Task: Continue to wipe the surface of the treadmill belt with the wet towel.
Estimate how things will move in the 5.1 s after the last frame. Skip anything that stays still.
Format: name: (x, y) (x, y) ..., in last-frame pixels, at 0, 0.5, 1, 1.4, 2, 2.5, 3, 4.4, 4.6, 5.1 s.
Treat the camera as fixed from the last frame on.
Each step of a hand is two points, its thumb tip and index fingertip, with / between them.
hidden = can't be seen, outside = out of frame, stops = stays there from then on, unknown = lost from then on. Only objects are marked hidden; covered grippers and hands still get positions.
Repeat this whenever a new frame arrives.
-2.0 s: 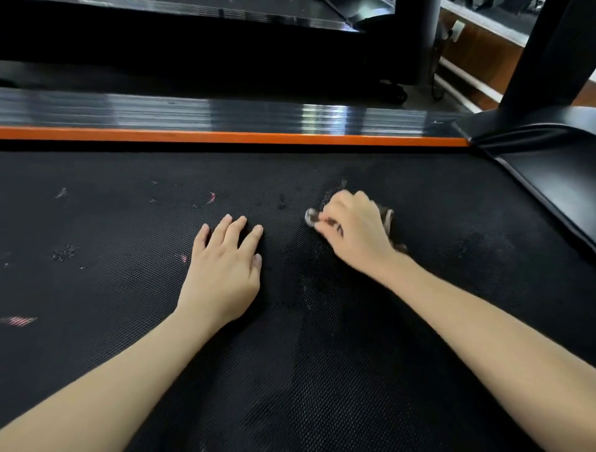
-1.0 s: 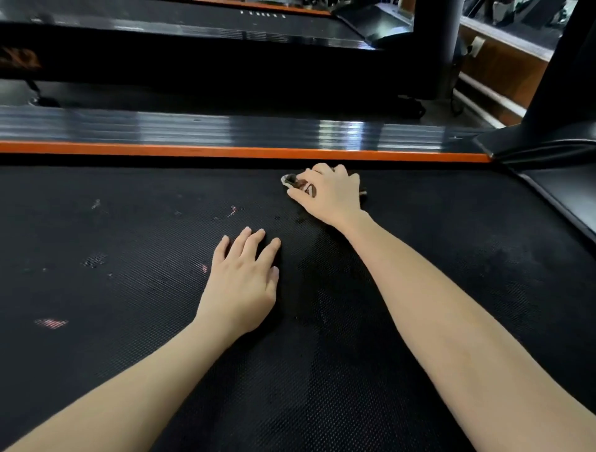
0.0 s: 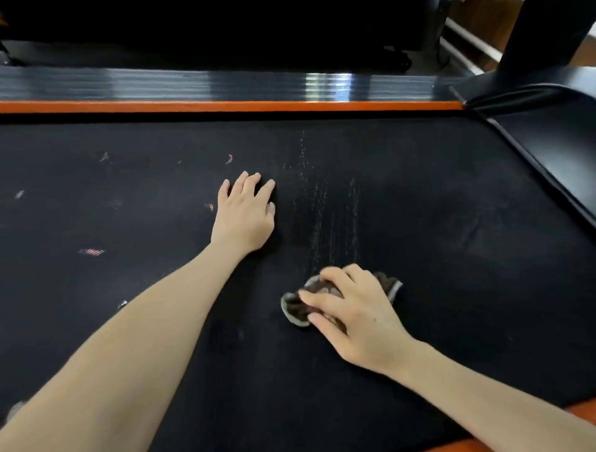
brown towel with light gray trim: (335, 296) (339, 316) (345, 388) (270, 319) (248, 364) (296, 259) (291, 181) (249, 183) (286, 152) (276, 150)
left hand: (269, 201)/(268, 177) (167, 289)/(175, 259) (122, 332)/(128, 293) (123, 329)/(131, 294) (122, 330)/(131, 292) (121, 288)/(128, 267) (156, 209)/(153, 183) (151, 208)/(157, 189) stops
right hand: (308, 308)/(301, 290) (302, 320)/(299, 302) (310, 407)/(298, 379) (205, 338)/(230, 297) (185, 396)/(207, 374) (257, 257)/(275, 249) (264, 166)/(279, 166) (212, 176)/(216, 178) (257, 134)/(263, 137) (237, 139)/(247, 140)

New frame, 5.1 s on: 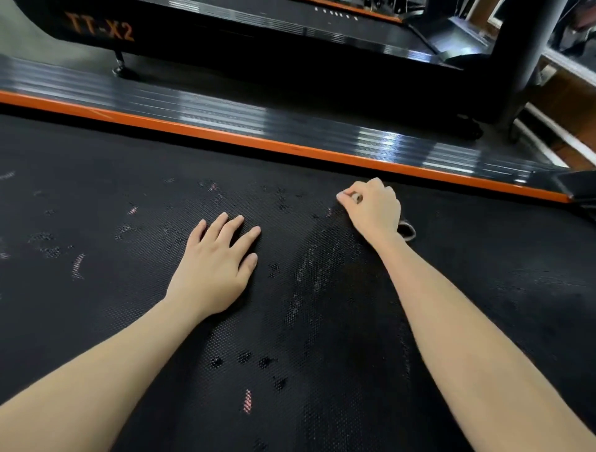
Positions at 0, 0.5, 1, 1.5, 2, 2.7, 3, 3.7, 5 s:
brown towel with light gray trim: (374, 211) (361, 211) (369, 227) (395, 220) (353, 189) (384, 343) (354, 389) outside (326, 335)
left hand: (254, 253)/(252, 232) (255, 253)/(253, 230) (255, 253)/(253, 232) (256, 252)/(254, 230) (255, 253)/(253, 232) (255, 252)/(254, 227) (251, 250)/(254, 223) (209, 353)/(217, 310) (210, 361)/(222, 324)
right hand: (338, 192)/(344, 194) (324, 193)/(330, 197) (327, 207)/(334, 212) (363, 199)/(368, 200) (322, 167)/(332, 164) (352, 341)/(354, 331) (309, 367)/(319, 360) outside (278, 308)/(298, 312)

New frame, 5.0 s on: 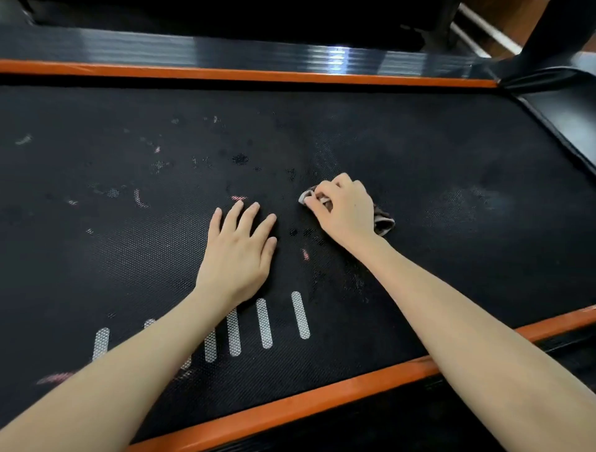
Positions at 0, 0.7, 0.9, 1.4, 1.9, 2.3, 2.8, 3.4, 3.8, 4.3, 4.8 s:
brown towel with light gray trim: (345, 207) (348, 255) (355, 192) (357, 282) (342, 284) (336, 304) (334, 194) (317, 148) (307, 165) (291, 138) (297, 108)
left hand: (272, 237)/(267, 220) (271, 236)/(266, 217) (271, 236)/(266, 217) (271, 238)/(265, 218) (257, 230)/(256, 211) (210, 211)/(196, 189) (205, 211)/(188, 194) (217, 163)/(210, 143) (217, 165)/(210, 147) (218, 165)/(211, 149) (216, 168)/(210, 154)
right hand: (306, 197)/(319, 199) (308, 271)/(320, 265) (316, 184)/(323, 180) (312, 307)/(323, 298) (295, 283)/(308, 281) (290, 313)/(296, 302) (303, 178)/(310, 173) (283, 132)/(292, 136) (274, 167)/(270, 169) (258, 136)/(258, 138) (268, 96)/(275, 87)

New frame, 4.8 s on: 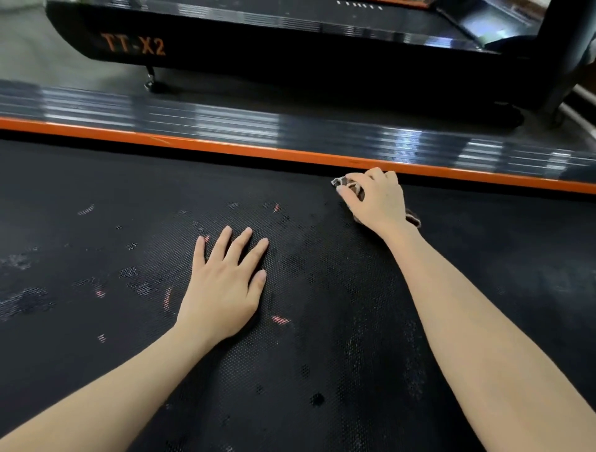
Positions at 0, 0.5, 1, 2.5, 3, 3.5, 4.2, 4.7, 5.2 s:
brown towel with light gray trim: (371, 199) (338, 283) (336, 343) (314, 317) (327, 388) (336, 325) outside outside outside
left hand: (262, 269)/(261, 244) (263, 268)/(263, 239) (258, 265)/(262, 234) (257, 263)/(262, 232) (258, 262)/(261, 232) (157, 374)/(173, 324) (94, 418)/(122, 358) stops
right hand: (340, 183)/(348, 172) (290, 287)/(295, 277) (287, 331)/(296, 328) (258, 302)/(271, 290) (276, 381)/(283, 365) (302, 297)/(301, 303) outside outside (307, 446)/(331, 409)

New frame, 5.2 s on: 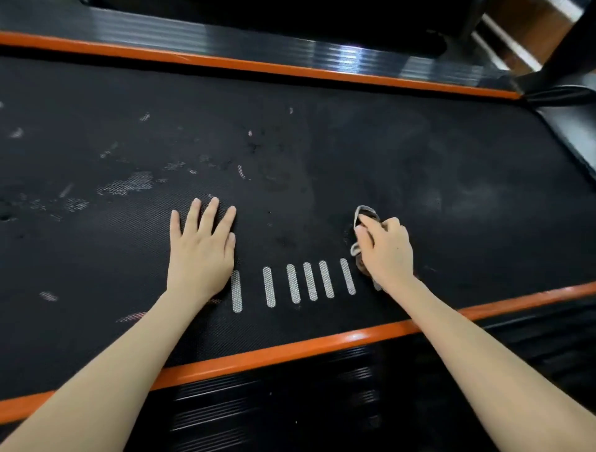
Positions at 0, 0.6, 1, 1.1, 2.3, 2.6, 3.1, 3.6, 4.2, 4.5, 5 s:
brown towel with light gray trim: (374, 244) (323, 164) (303, 230) (300, 219) (314, 128) (312, 146) (312, 138) (265, 120) (281, 177) (306, 133) (267, 128)
left hand: (230, 233)/(227, 214) (222, 165)/(212, 144) (224, 164)/(212, 149) (224, 165)/(212, 150) (208, 136)/(198, 123) (205, 136)/(198, 123) (207, 136)/(198, 123) (209, 135)/(200, 120) (202, 137)/(198, 118) stops
right hand: (353, 227)/(358, 217) (299, 154)/(305, 150) (273, 242)/(267, 231) (276, 226)/(272, 219) (294, 113)/(290, 118) (284, 143)/(285, 146) (288, 133)/(283, 133) (233, 99)/(229, 103) (243, 171)/(248, 181) (286, 107)/(285, 114) (238, 102)/(246, 109)

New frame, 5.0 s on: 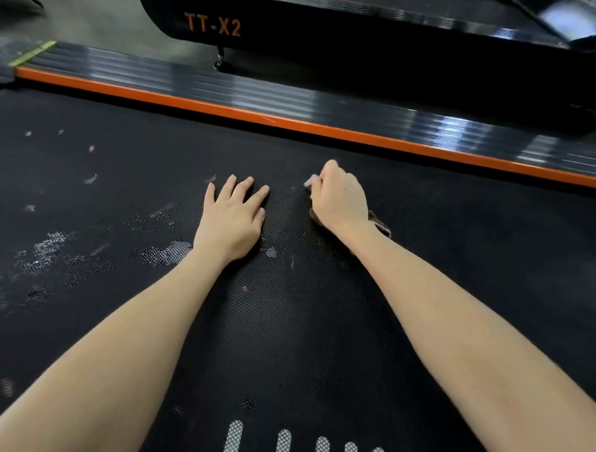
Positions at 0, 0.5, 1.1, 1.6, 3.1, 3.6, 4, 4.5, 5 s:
brown towel with light gray trim: (341, 207) (335, 243) (483, 391) (474, 391) (383, 445) outside outside (202, 450) (250, 346)
left hand: (262, 205)/(264, 181) (258, 202)/(264, 181) (256, 203)/(263, 184) (214, 355)/(206, 310) (120, 323)/(134, 284) (111, 311)/(125, 272) (108, 311)/(126, 274) (107, 312)/(128, 273) (163, 233)/(170, 203)
right hand: (313, 174)/(321, 181) (301, 208)/(308, 220) (445, 340)/(445, 358) (434, 415)/(429, 355) (360, 402)/(370, 400) (144, 433)/(176, 423) (195, 436)/(238, 403) (133, 447)/(181, 407) (205, 324)/(238, 305)

